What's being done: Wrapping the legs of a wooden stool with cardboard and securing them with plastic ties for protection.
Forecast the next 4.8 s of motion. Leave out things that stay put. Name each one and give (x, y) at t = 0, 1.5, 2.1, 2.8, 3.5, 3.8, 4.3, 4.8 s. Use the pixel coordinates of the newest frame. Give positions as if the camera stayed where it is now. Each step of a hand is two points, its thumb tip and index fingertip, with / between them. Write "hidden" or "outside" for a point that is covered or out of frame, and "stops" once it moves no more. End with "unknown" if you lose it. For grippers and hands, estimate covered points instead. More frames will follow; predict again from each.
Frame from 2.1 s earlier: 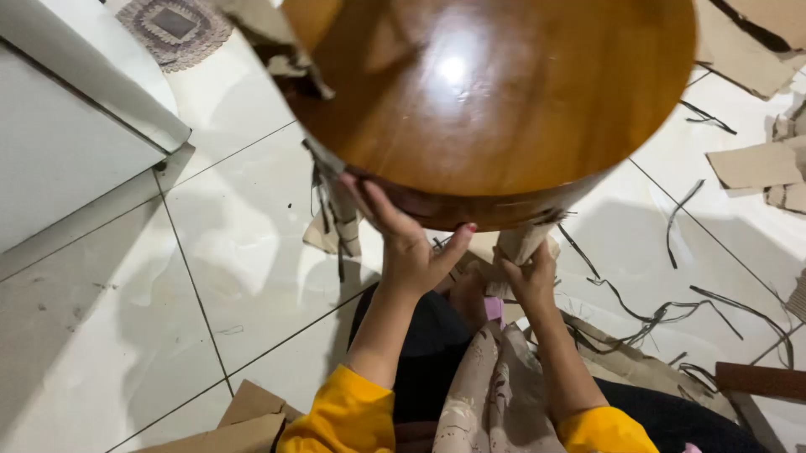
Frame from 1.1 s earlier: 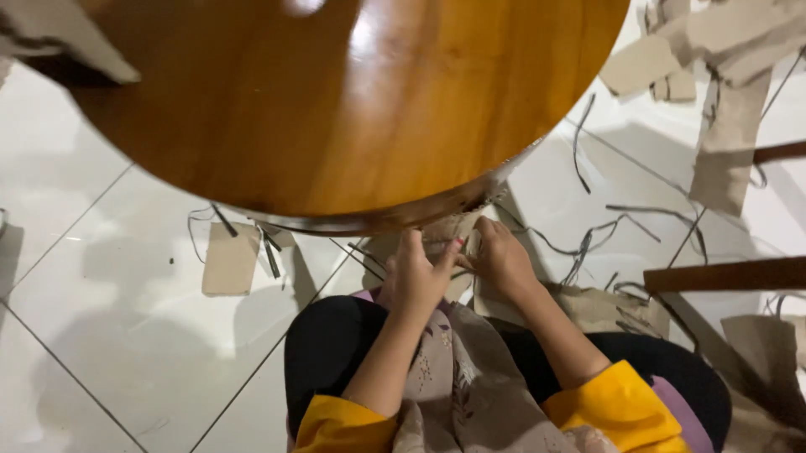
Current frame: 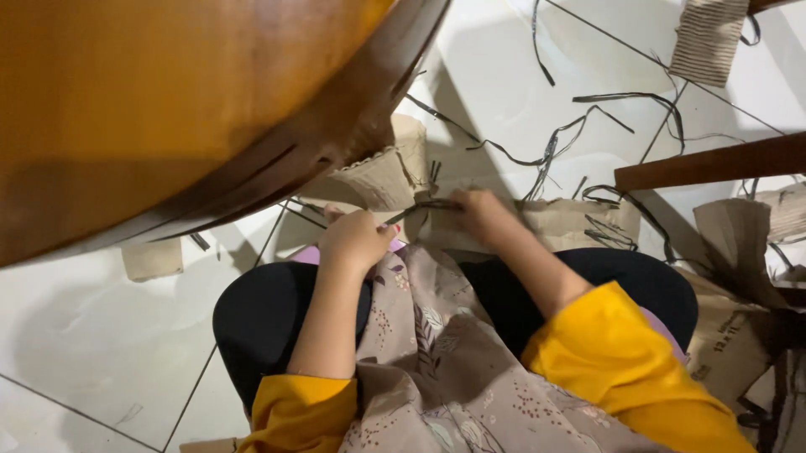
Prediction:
black plastic tie: (422, 206) (430, 207) (448, 123) (428, 172) (397, 250) (421, 197) (433, 203) (421, 190)
left hand: (394, 229)/(373, 235) (392, 244)/(392, 245) (341, 201)/(341, 193) (286, 193)/(293, 209) (402, 216)/(409, 205) (429, 176)/(412, 170) (413, 198)/(425, 177) (405, 207)/(415, 195)
right hand: (453, 217)/(450, 208) (474, 210)/(474, 208) (472, 134)/(463, 141) (419, 121)/(434, 131) (397, 146)/(416, 141) (438, 149)/(446, 141) (423, 234)/(405, 237) (430, 205)/(424, 185)

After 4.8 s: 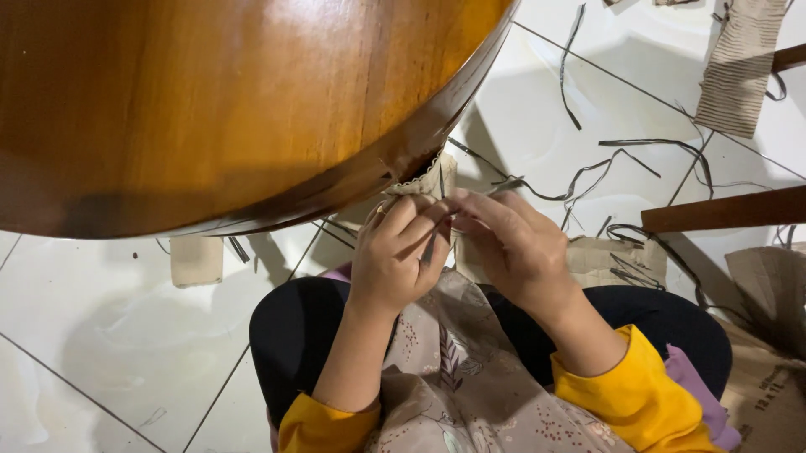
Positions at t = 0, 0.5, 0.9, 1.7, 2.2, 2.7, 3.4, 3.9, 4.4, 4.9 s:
black plastic tie: (453, 208) (443, 206) (445, 208) (446, 200) (434, 203) (423, 215) (417, 198) (432, 190) (427, 206) (423, 199)
left hand: (437, 223)/(446, 213) (449, 222)/(459, 223) (437, 214)/(443, 221) (446, 216)/(443, 227) (398, 218)/(393, 219) (385, 223)/(382, 223) (390, 206)/(380, 212) (374, 207)/(374, 214) (393, 192)/(376, 189) (411, 205)/(380, 183)
right hand: (461, 220)/(457, 202) (439, 202)/(438, 197) (469, 213)/(451, 210) (438, 202)/(454, 200) (462, 197)/(466, 227) (448, 250)/(476, 240) (452, 204)/(473, 210) (458, 227)/(478, 230) (456, 250)/(477, 252) (429, 197)/(457, 219)

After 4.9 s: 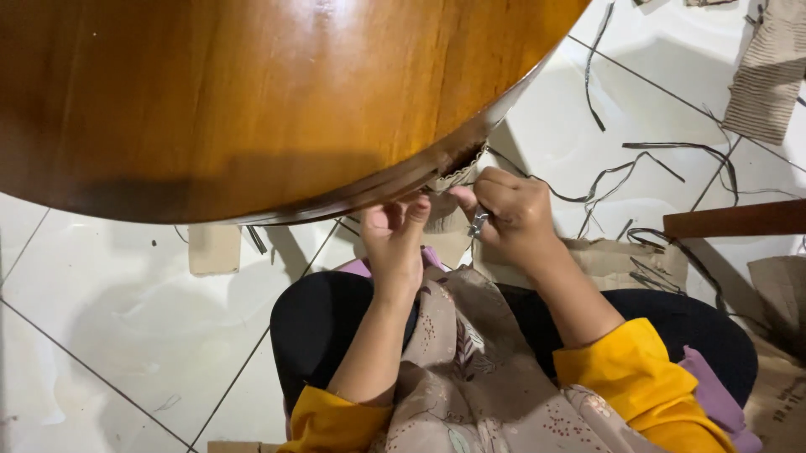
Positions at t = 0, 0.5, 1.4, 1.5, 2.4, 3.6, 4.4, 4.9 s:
black plastic tie: (447, 193) (452, 190) (449, 197) (446, 196) (439, 189) (449, 192) (481, 195) (481, 195)
left hand: (434, 198)/(402, 176) (436, 205)/(427, 214) (446, 195)/(448, 196) (446, 199)/(442, 198) (440, 203)/(409, 205) (432, 222)/(375, 230) (427, 242)/(389, 239) (648, 434)/(643, 427)
right hand: (455, 190)/(482, 214) (458, 195)/(485, 214) (457, 206)/(457, 212) (452, 201)/(454, 211) (463, 187)/(443, 195) (443, 208)/(456, 203) (504, 247)/(509, 225) (654, 429)/(650, 422)

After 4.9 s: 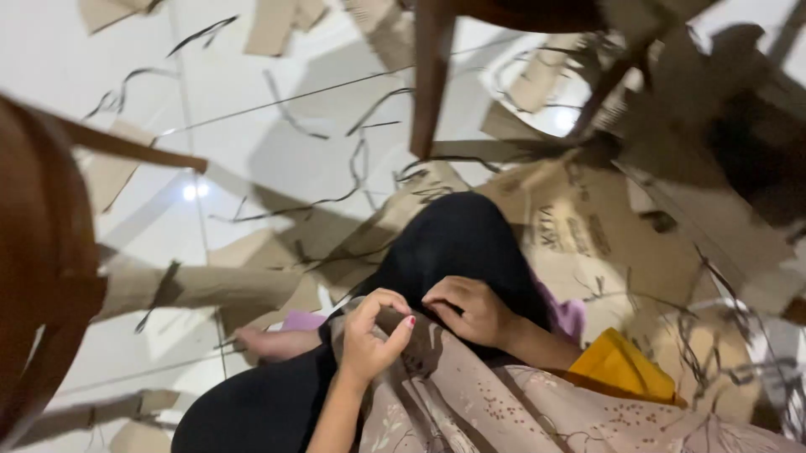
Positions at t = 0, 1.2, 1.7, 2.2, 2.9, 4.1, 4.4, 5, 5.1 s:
bundle of cardboard strips and ties: hidden hidden hidden (729, 213) (729, 213) (571, 221) (434, 206) (372, 193) (370, 191)
left hand: (408, 314)/(403, 313) (517, 221)/(520, 223) (514, 221)/(514, 220) (518, 232)/(521, 226) (607, 282)/(619, 220) (552, 295)/(567, 268) (457, 291)/(463, 274) (343, 268)/(347, 253) (341, 265)/(344, 251)
right hand: (431, 303)/(425, 301) (488, 212)/(486, 185) (498, 223)/(494, 208) (538, 225)/(538, 211) (703, 195)/(742, 183) (621, 237)/(608, 241) (458, 211)/(450, 204) (348, 210)/(353, 193) (340, 196)/(347, 189)

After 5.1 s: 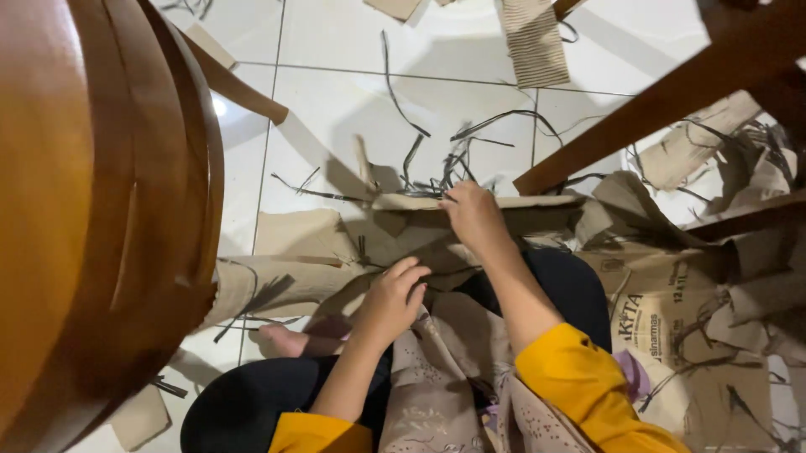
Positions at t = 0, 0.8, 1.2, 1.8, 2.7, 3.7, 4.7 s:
black plastic tie: hidden (390, 251) (405, 239) (394, 234) hidden (318, 339) (304, 306)
left hand: (423, 287)/(429, 271) (405, 268)/(403, 253) (393, 255)/(399, 251) (401, 269)/(403, 269) (265, 299)/(264, 289) (297, 334)/(296, 332) (305, 311)/(309, 294)
right hand: (440, 206)/(448, 200) (399, 304)/(382, 282) (416, 215)/(408, 228) (430, 177)/(375, 193) (278, 253)/(285, 260) (347, 287)/(340, 283) (313, 306)/(307, 313)

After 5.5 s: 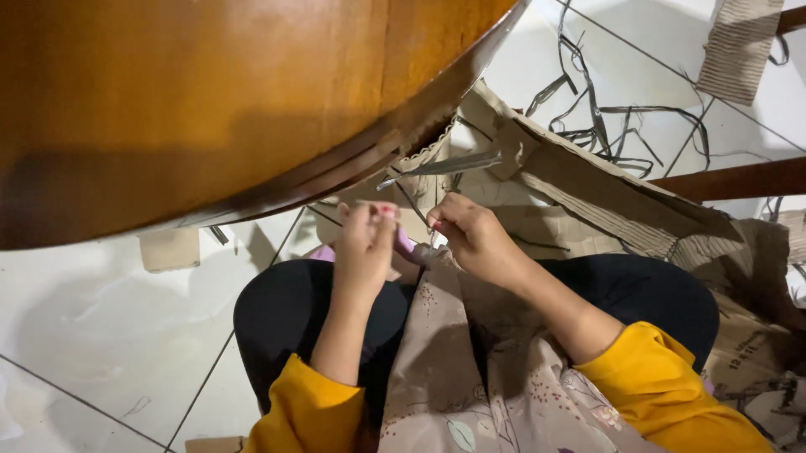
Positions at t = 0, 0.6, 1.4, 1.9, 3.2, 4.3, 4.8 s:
black plastic tie: (413, 209) (428, 210) (430, 198) (428, 198) (449, 164) (450, 187) (443, 189)
left hand: (398, 214)/(396, 212) (402, 222)/(419, 233) (384, 204)/(394, 215) (396, 185)/(412, 202) (447, 175)/(441, 169) (453, 177)/(442, 173) (448, 183)/(439, 172)
right hand: (433, 219)/(432, 228) (455, 200)/(455, 200) (464, 156)/(452, 157) (455, 199)/(438, 206) (470, 168)/(465, 164) (457, 178)/(455, 170) (446, 182)/(449, 172)

